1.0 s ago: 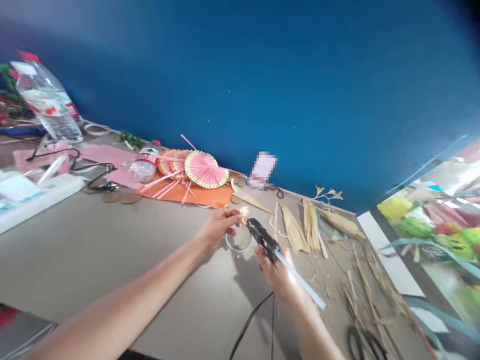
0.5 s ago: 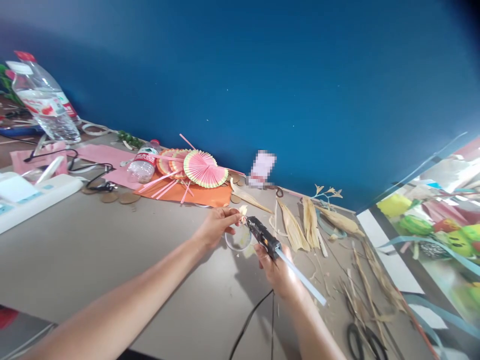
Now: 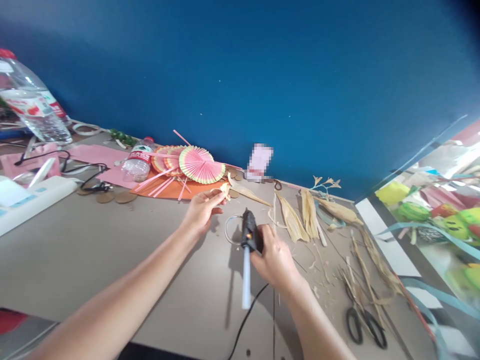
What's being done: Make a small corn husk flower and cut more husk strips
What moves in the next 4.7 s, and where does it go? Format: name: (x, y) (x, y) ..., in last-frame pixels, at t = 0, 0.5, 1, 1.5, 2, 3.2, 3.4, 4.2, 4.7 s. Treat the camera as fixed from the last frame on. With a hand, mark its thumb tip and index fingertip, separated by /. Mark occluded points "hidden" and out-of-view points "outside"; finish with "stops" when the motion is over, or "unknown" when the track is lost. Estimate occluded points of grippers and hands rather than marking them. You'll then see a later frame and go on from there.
small corn husk flower: (225, 189) (235, 198) (239, 201) (240, 202) (242, 205) (241, 214) (241, 214) (242, 225) (246, 223)
left hand: (226, 194)/(226, 197) (235, 205)/(233, 207) (239, 206)/(238, 212) (240, 208)/(240, 212) (243, 211)/(241, 215) (244, 219)/(240, 225) (244, 222)/(241, 225) (244, 233)/(239, 234) (245, 228)/(242, 230)
right hand: (252, 245)/(256, 236) (282, 239)/(278, 242) (295, 263)/(294, 268) (245, 222)/(244, 226) (246, 221)/(244, 226) (245, 228)/(245, 230) (244, 229)/(244, 231) (242, 233)/(242, 235) (255, 230)/(254, 227)

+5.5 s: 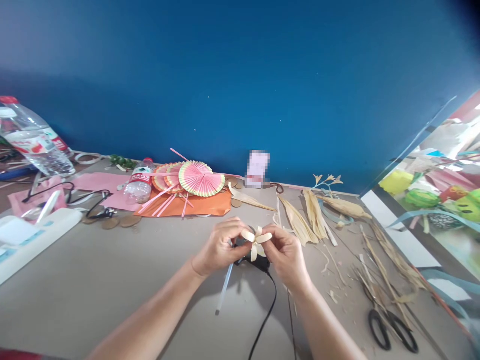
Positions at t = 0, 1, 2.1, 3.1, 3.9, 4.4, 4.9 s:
left hand: (254, 243)/(252, 246) (252, 244)/(254, 248) (258, 248)/(252, 256) (248, 246)/(249, 258) (252, 239)/(252, 243) (255, 240)/(255, 243) (252, 237)/(251, 244)
right hand: (261, 234)/(258, 242) (262, 238)/(262, 247) (260, 246)/(260, 248) (266, 245)/(263, 252) (253, 240)/(252, 243) stops

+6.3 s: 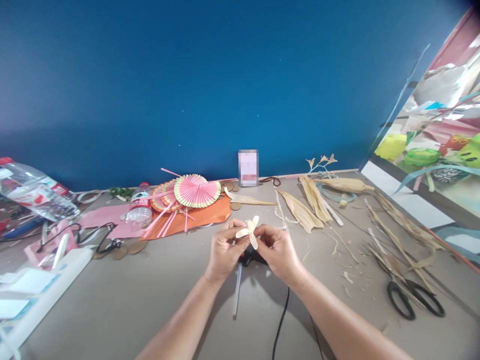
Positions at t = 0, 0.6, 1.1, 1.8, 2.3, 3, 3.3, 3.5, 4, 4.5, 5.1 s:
small corn husk flower: (250, 231) (243, 225) (243, 227) (253, 225) (254, 222) (248, 225) (249, 227) (250, 229) (249, 229) (255, 235) (260, 243)
left hand: (252, 236)/(252, 241) (248, 231)/(246, 231) (248, 232)/(246, 234) (251, 234)/(255, 228) (247, 227)/(253, 226) (250, 231)/(256, 232) (249, 232)/(254, 238) (249, 234)/(255, 239) (246, 237)/(252, 237) (248, 239)/(256, 239) (255, 245)/(263, 244)
right hand: (252, 241)/(252, 243) (252, 241)/(249, 244) (251, 242)/(249, 245) (252, 236)/(253, 240) (252, 236)/(256, 241) (249, 237)/(252, 241) (251, 238)/(254, 242) (251, 240)/(254, 243) (252, 242)/(251, 245) (265, 228)/(260, 234) (260, 232)/(266, 238)

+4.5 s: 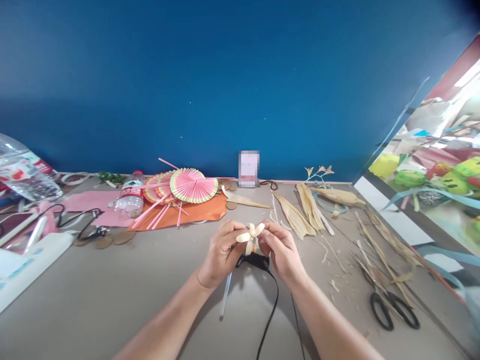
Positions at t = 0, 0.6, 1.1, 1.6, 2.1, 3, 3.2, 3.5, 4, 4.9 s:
small corn husk flower: (252, 236) (256, 245) (256, 250) (256, 243) (252, 237) (238, 222) (241, 224) (247, 225) (247, 225) (252, 230)
small corn husk petal strip: hidden hidden hidden hidden hidden (271, 230) (268, 240) (259, 241) (258, 241) (265, 239)
left hand: (245, 239)/(252, 240) (251, 246)/(259, 246) (255, 249)/(255, 259) (257, 247)/(253, 259) (252, 242)/(253, 250) (239, 227)/(244, 234) (244, 228)/(248, 232) (250, 231)/(254, 234) (249, 231)/(250, 233) (255, 236)/(255, 242)
right hand: (263, 230)/(257, 236) (258, 234)/(263, 240) (257, 238)/(264, 244) (264, 227)/(258, 238) (264, 224)/(264, 234) (281, 237)/(274, 237) (275, 233)/(273, 235) (269, 238)/(268, 241) (268, 242)/(262, 239) (261, 240)/(260, 240)

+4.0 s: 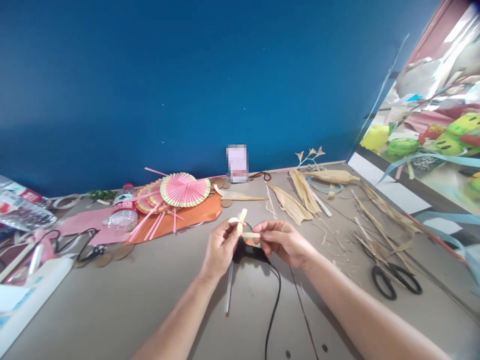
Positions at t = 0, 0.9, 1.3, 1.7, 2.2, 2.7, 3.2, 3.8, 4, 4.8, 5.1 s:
small corn husk flower: (239, 221) (245, 225) (249, 230) (250, 233) (251, 233) (253, 238) (256, 241) (254, 237) (254, 236) (230, 217) (229, 217)
small corn husk petal strip: (251, 235) (258, 233) (258, 235) (259, 238) (259, 238) (263, 240) (267, 240) (265, 235) (265, 234) (261, 235) (260, 236)
left hand: (242, 227)/(244, 228) (248, 230)/(249, 237) (251, 236)/(252, 245) (251, 236)/(248, 250) (252, 237)/(252, 251) (252, 242)/(260, 247) (254, 245)/(259, 253) (251, 240)/(256, 248) (252, 238)/(256, 247) (234, 221)/(238, 226) (233, 220)/(236, 226)
right hand: (261, 235)/(256, 232) (254, 233)/(254, 234) (255, 234)/(256, 235) (257, 236)/(256, 238) (257, 236)/(258, 238) (256, 238)/(263, 236) (256, 241)/(265, 242) (257, 237)/(268, 240) (260, 236)/(269, 239) (268, 225)/(265, 226) (265, 232)/(263, 228)

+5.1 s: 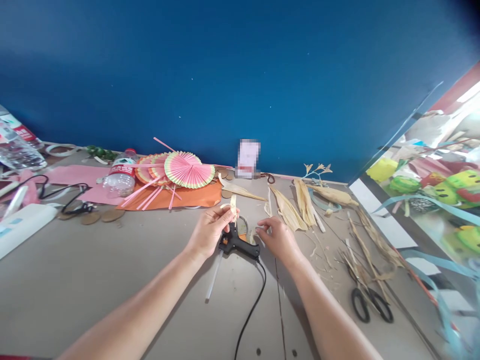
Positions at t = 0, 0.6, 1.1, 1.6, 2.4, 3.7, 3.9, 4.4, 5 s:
small corn husk flower: (233, 207) (241, 213) (248, 225) (250, 225) (247, 220) (250, 226) (250, 226) (255, 228) (252, 233)
left hand: (237, 211)/(237, 217) (243, 215)/(247, 223) (249, 225)/(248, 235) (250, 229)/(250, 237) (246, 223)/(250, 230) (249, 230)/(255, 237) (248, 231)/(254, 238) (252, 235)/(261, 237) (252, 237)/(252, 241)
right hand: (260, 231)/(258, 227) (263, 220)/(263, 218) (261, 226)/(260, 224) (261, 226)/(259, 227) (255, 231)/(254, 230) (253, 233)/(255, 236) (254, 233)/(255, 234) (256, 236)/(258, 234) (253, 242)/(256, 239)

